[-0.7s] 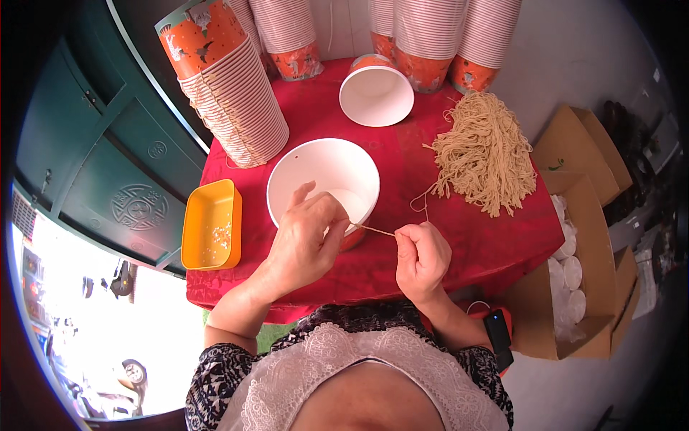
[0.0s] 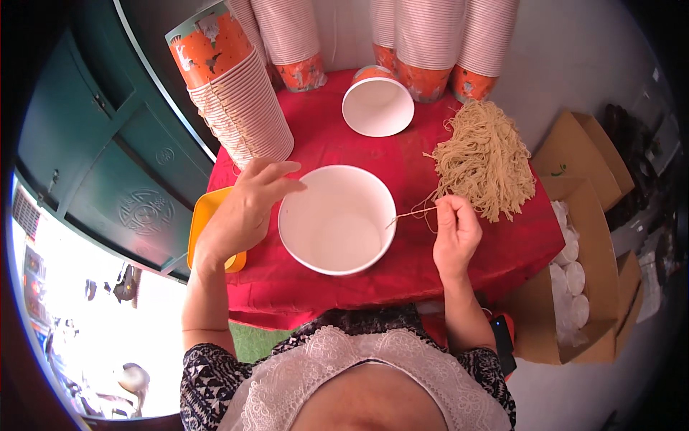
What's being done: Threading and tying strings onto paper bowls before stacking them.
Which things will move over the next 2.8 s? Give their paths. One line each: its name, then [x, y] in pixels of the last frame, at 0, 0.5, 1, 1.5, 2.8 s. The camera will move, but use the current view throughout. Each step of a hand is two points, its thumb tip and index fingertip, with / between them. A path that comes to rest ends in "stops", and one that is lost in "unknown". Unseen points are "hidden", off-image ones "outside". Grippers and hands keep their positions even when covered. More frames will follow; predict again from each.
white and orange paper bowl: [337, 220] [339, 207] [318, 199] stops
tan string: [416, 212] [410, 178] [386, 196] [382, 195] [362, 211]
left hand: [271, 204]/[299, 188] [296, 246]/[295, 244] [335, 249]/[334, 241] [388, 267]/[387, 252] [315, 222]/[313, 221]
right hand: [440, 202]/[438, 206] [472, 205]/[460, 206] [469, 228]/[436, 215] [457, 229]/[418, 208] [372, 245]/[378, 247]

